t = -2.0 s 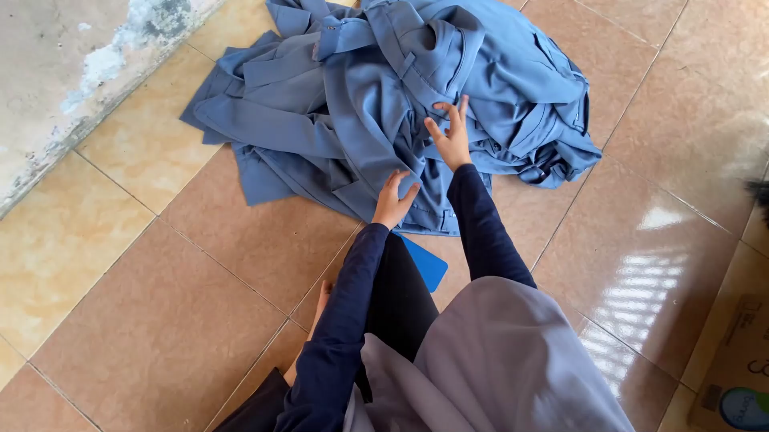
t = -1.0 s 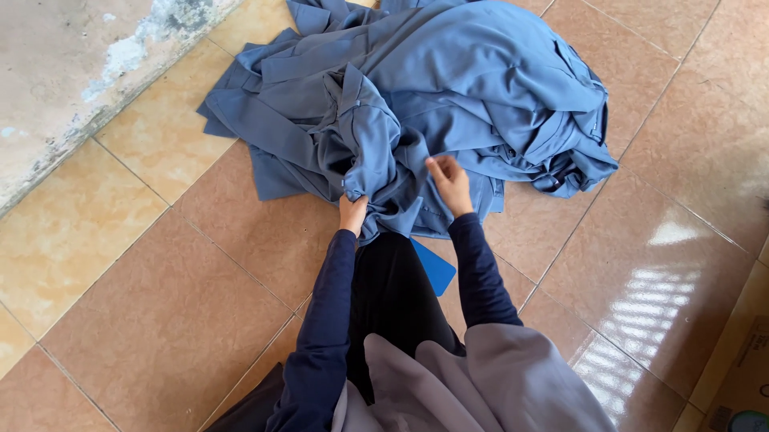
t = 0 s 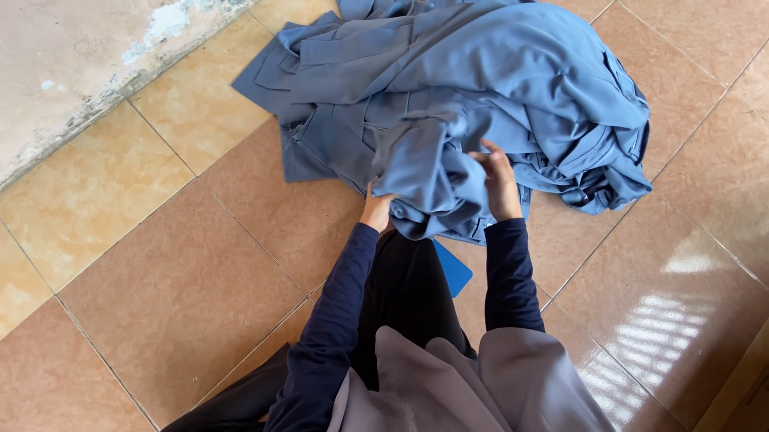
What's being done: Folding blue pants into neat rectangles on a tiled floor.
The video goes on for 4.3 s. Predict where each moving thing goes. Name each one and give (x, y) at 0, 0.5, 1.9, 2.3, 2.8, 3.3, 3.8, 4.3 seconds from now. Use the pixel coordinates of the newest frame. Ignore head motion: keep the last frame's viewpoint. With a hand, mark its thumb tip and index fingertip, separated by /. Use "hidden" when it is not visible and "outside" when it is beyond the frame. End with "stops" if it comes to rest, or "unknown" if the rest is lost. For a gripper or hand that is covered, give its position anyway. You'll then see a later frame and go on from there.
blue pants: (430, 174) (383, 178) (231, 271) (230, 280) (255, 281) (219, 306) (235, 298) (172, 374)
left hand: (426, 195)/(400, 173) (365, 197)/(339, 170) (259, 304)/(222, 298) (189, 327)/(190, 343) (191, 340)/(172, 350) (108, 373)/(101, 370) (169, 341)/(160, 338) (90, 384)/(74, 345)
right hand: (496, 150)/(482, 141) (415, 186)/(433, 168) (261, 244)/(263, 240) (258, 292)/(250, 280) (285, 309)/(297, 293) (258, 235)/(238, 230) (282, 253)/(257, 258) (205, 315)/(184, 322)

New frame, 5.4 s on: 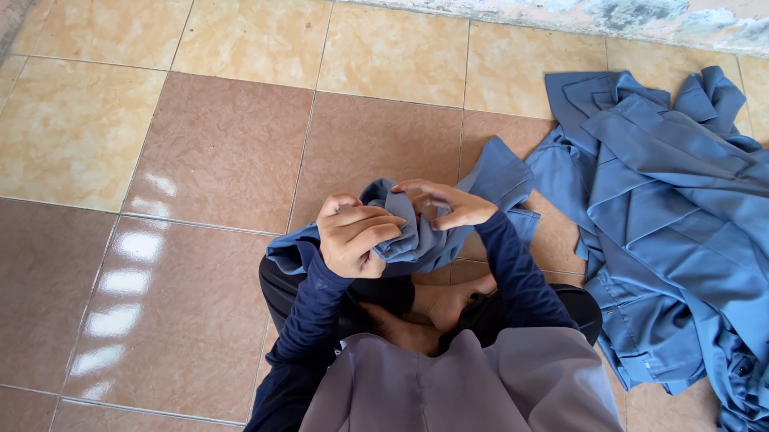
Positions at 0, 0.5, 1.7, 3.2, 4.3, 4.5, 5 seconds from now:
blue pants: (415, 230) (411, 240) (430, 192) (419, 188) (423, 202) (420, 201) (411, 124)
left hand: (377, 229)/(402, 239) (378, 241)/(399, 245) (336, 219)/(329, 200) (316, 212)/(320, 210) (315, 209)/(318, 204) (315, 209)/(319, 202) (280, 132)/(281, 122)
right hand: (433, 228)/(395, 190) (395, 205)/(377, 198) (438, 243)/(441, 222) (435, 203)/(432, 176) (447, 221)/(448, 217) (455, 215)/(454, 207) (560, 162)/(559, 166)

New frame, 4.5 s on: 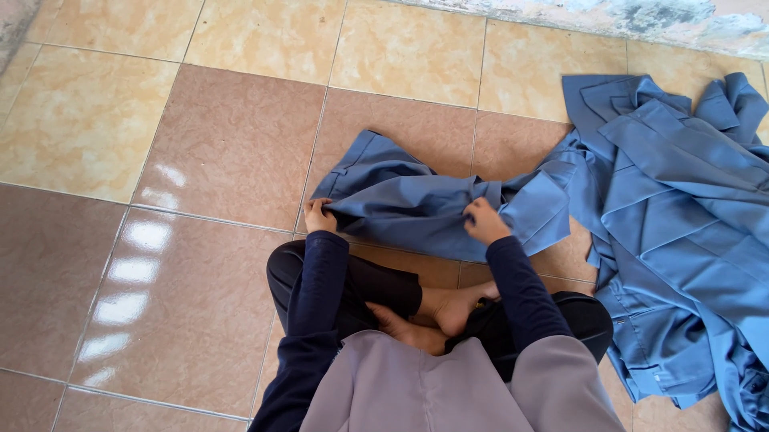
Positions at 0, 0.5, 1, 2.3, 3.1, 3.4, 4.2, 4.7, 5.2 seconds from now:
blue pants: (433, 206) (431, 132) (431, 200) (407, 165) (434, 209) (431, 200) (440, 182) (426, 134) (419, 176)
left hand: (326, 210)/(330, 203) (297, 136)/(299, 126) (381, 241)/(366, 210) (373, 108)/(366, 97) (332, 160)/(318, 148) (337, 158)/(299, 131) (340, 136)/(317, 119) (291, 161)/(276, 148) (386, 204)/(360, 177)
right hand: (468, 223)/(466, 214) (582, 176)/(580, 181) (482, 207)/(481, 208) (498, 197)/(501, 187) (521, 246)/(522, 242) (522, 232)/(546, 234) (605, 186)/(615, 196) (557, 218)/(569, 221) (510, 243)/(520, 238)

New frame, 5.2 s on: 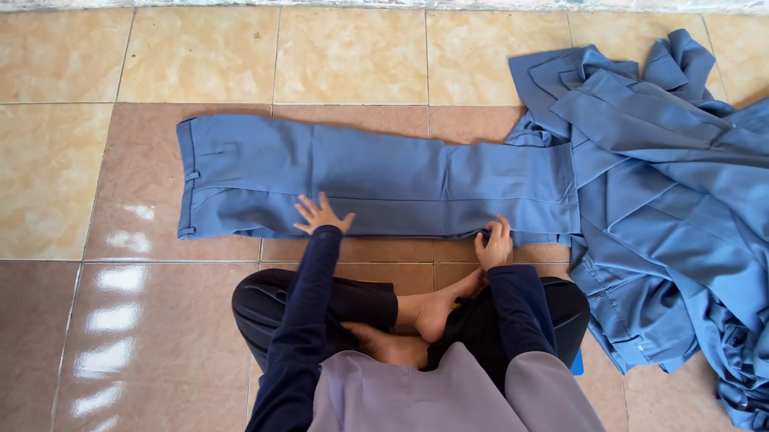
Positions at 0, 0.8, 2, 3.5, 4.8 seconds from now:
blue pants: (379, 182) (317, 195) (319, 195) (356, 190) (320, 186)
left hand: (351, 215)/(320, 193) (300, 236)/(263, 215) (346, 243)/(339, 241) (348, 239)/(340, 226) (339, 204)/(337, 193)
right hand: (480, 233)/(488, 227) (470, 240)/(480, 223) (491, 227)/(493, 226) (542, 194)/(552, 182) (442, 228)/(449, 218)

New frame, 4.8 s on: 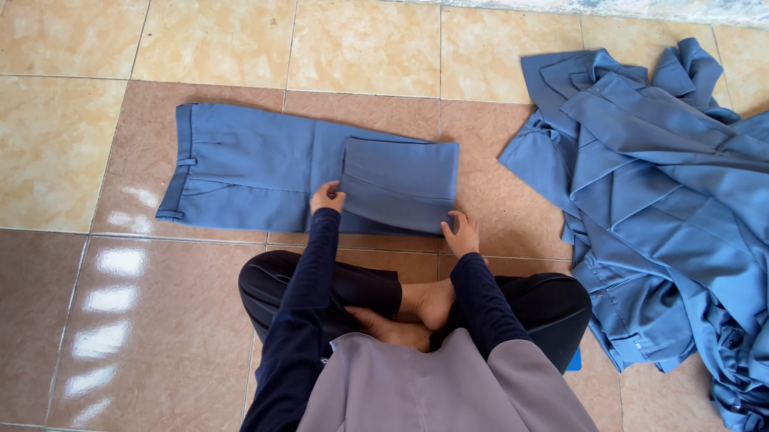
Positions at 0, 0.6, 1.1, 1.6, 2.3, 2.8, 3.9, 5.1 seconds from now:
blue pants: (322, 175) (311, 179) (355, 181) (422, 198) (395, 194) (389, 190) (371, 187) (376, 192)
left hand: (340, 194)/(338, 183) (320, 220)/(307, 206) (333, 219)/(324, 200) (340, 224)/(331, 204) (389, 200)/(398, 211) (368, 188)/(367, 179) (381, 257)/(361, 220) (350, 232)/(338, 222)
right hand: (441, 223)/(449, 214) (431, 221)/(441, 217) (490, 212)/(500, 211) (541, 193)/(552, 186) (408, 222)/(408, 205) (435, 222)/(442, 205) (430, 244)/(415, 219) (425, 233)/(442, 218)

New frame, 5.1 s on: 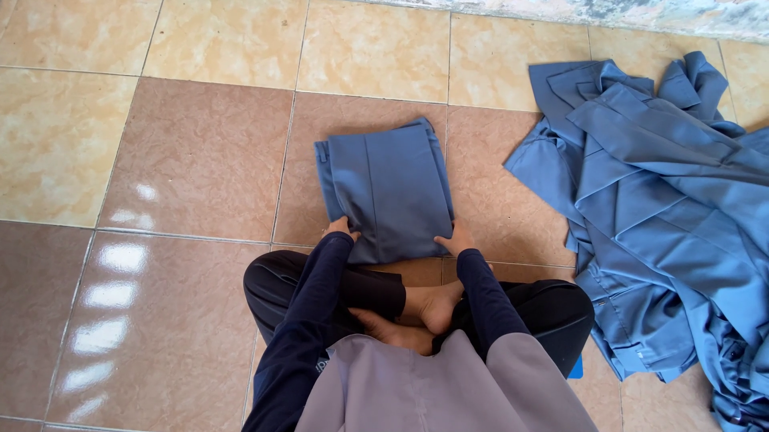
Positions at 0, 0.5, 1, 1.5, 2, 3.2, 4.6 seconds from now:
blue pants: (387, 194) (397, 191) (398, 192) (398, 194) (398, 197) (394, 198) (489, 151)
left hand: (359, 233)/(348, 222) (359, 224)/(342, 222) (362, 229)/(344, 221) (355, 225)/(342, 220) (356, 223)/(342, 218) (355, 211)/(347, 207) (363, 225)/(359, 216)
right hand: (434, 237)/(452, 222) (430, 238)/(447, 226) (437, 224)/(443, 218) (431, 236)/(435, 228) (437, 234)/(445, 230) (432, 209)/(443, 205) (437, 194)/(436, 184)

